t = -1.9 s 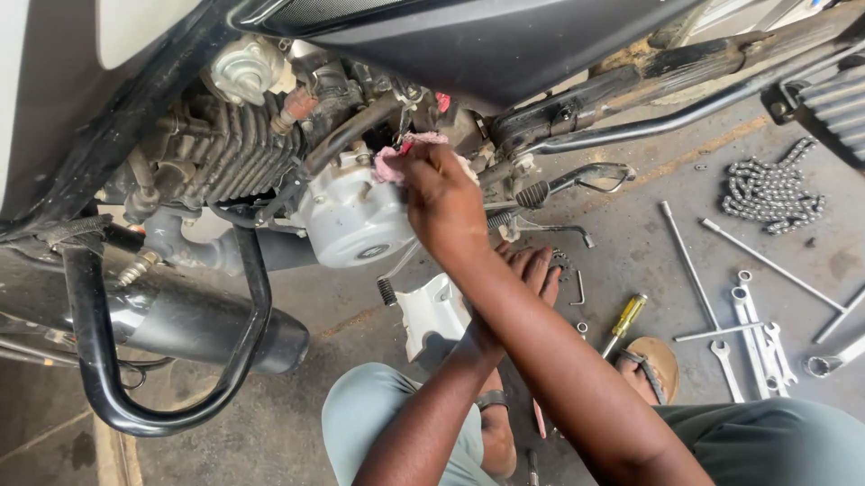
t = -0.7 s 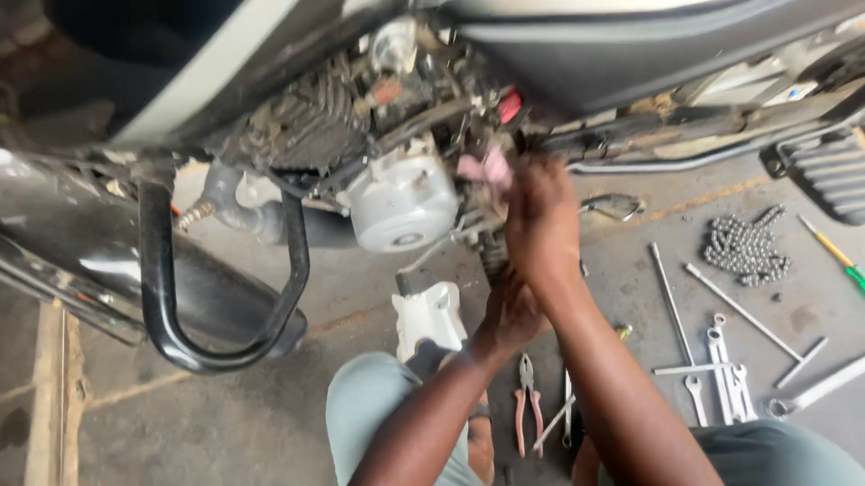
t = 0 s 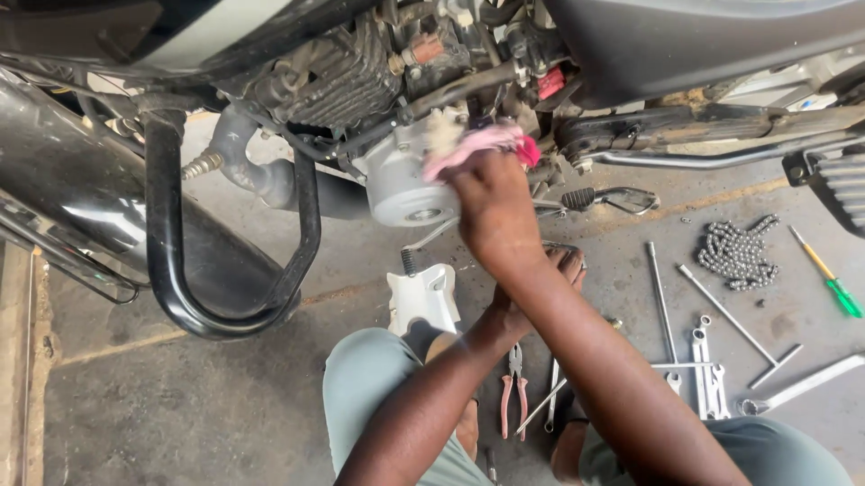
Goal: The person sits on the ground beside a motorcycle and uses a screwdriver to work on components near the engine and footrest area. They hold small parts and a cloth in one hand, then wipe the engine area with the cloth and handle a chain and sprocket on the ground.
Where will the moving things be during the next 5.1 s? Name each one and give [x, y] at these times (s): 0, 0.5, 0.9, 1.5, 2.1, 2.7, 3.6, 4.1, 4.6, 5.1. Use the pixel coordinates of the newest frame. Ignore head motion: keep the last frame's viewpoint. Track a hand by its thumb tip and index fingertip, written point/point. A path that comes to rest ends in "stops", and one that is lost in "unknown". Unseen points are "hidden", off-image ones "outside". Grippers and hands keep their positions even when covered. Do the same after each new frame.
pink cleaning rag: [477, 146] [528, 183] [503, 160] [514, 175] [655, 211] [564, 259] [572, 278] [577, 289] [575, 288] hidden
left hand: [580, 272]/[574, 251] [577, 282]/[576, 259] [579, 282]/[575, 260] [580, 276]/[575, 258] [582, 258]/[575, 242] [571, 264]/[566, 258] [571, 296]/[570, 265] [572, 286]/[570, 257] [572, 285]/[571, 264] [566, 282]/[561, 271]
right hand: [467, 188]/[445, 169] [542, 185]/[543, 184] [487, 185]/[485, 164] [494, 202]/[491, 192] [708, 231]/[700, 205] [628, 289]/[607, 273] [517, 143]/[500, 164] [572, 201]/[571, 195] [577, 207]/[568, 180] [516, 140]/[500, 156]

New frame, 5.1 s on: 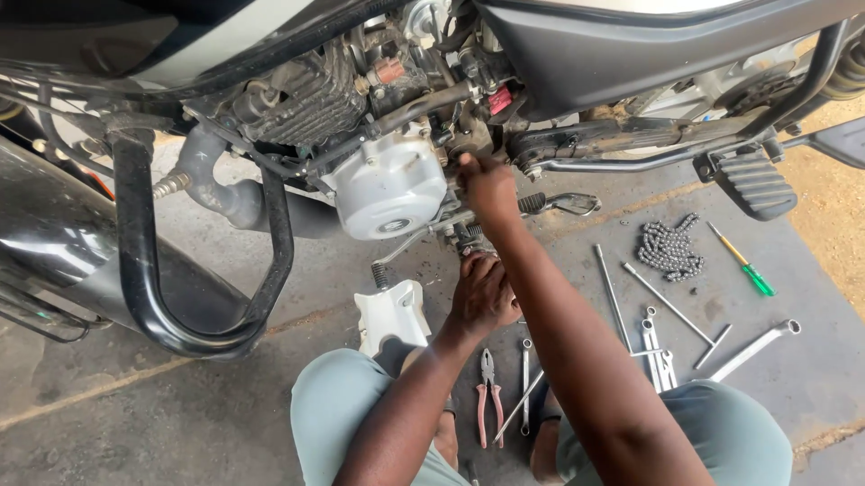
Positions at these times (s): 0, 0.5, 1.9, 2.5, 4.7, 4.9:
pink cleaning rag: hidden hidden [586, 264] [550, 288] hidden [503, 269]
drive chain: [669, 248] [669, 248] [669, 248] [669, 248] [609, 269] [662, 266]
left hand: [522, 281]/[517, 271] [519, 282]/[518, 269] [558, 323]/[554, 269] [543, 306]/[538, 278] unknown
right hand: [470, 155]/[456, 171] [462, 163]/[463, 178] [594, 283]/[593, 272] [562, 295]/[551, 283] [630, 289]/[648, 255] [648, 288]/[678, 235]

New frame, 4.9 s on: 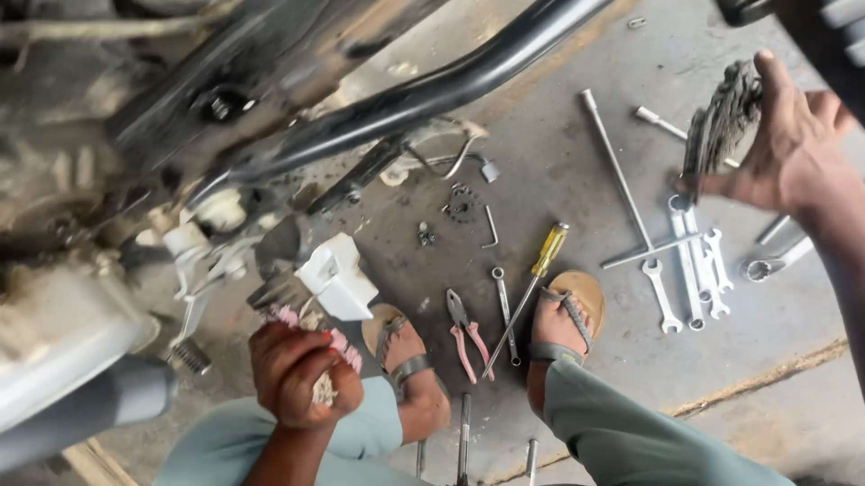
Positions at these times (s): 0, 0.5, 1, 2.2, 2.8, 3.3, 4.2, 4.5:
pink cleaning rag: [316, 348] [310, 368] [304, 358] [305, 359] [306, 357] [307, 362] [304, 356] [312, 353]
drive chain: [720, 124] [446, 247] [454, 248] [453, 243] [519, 202] [535, 213] [511, 226] [482, 245]
small hex key: [492, 227] [492, 227] [492, 227] [492, 227] [492, 227] [479, 232] [433, 289] [433, 289]
right hand: [674, 193]/[745, 66] [442, 281]/[469, 192] [491, 252]/[497, 225] [449, 283]/[470, 210] [503, 240]/[545, 175] [482, 241]/[496, 246] [552, 215]/[552, 210] [550, 236]/[548, 216]

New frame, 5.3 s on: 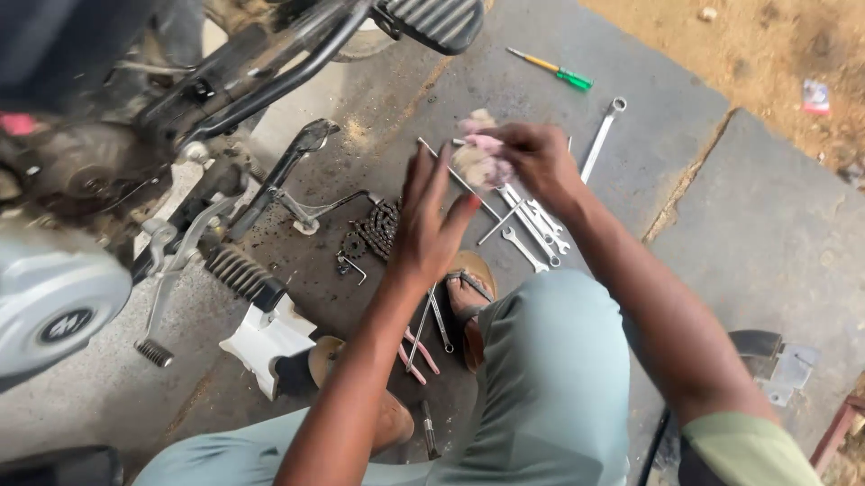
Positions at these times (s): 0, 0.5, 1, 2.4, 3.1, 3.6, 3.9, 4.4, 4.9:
pink cleaning rag: [480, 153] [440, 273] [373, 327] [395, 336] [366, 339] [426, 343] [422, 363] [481, 281] [419, 318]
steel ring spanner: [535, 219] [535, 219] [535, 219] [494, 286] [564, 271] [554, 300] [517, 285] [470, 233] [527, 288]
steel ring spanner: [530, 227] [530, 227] [530, 227] [512, 291] [571, 272] [565, 292] [537, 273] [501, 219] [535, 261]
small ring spanner: [439, 320] [439, 320] [439, 320] [439, 320] [439, 320] [409, 320] [424, 327] [484, 245] [531, 283]
left hand: [462, 196]/[436, 150] [440, 293]/[426, 263] [386, 323]/[368, 326] [406, 338]/[395, 325] [370, 343]/[361, 332] [431, 349]/[421, 352] [431, 338]/[433, 355] [489, 283]/[478, 260] [424, 308]/[416, 301]
right hand: [489, 158]/[477, 148] [459, 274]/[451, 267] [546, 232]/[546, 222] [515, 296]/[522, 296] [537, 300]/[541, 306] [521, 320]/[527, 328] [519, 299]/[523, 309] [489, 250]/[486, 246] [510, 279]/[512, 294]

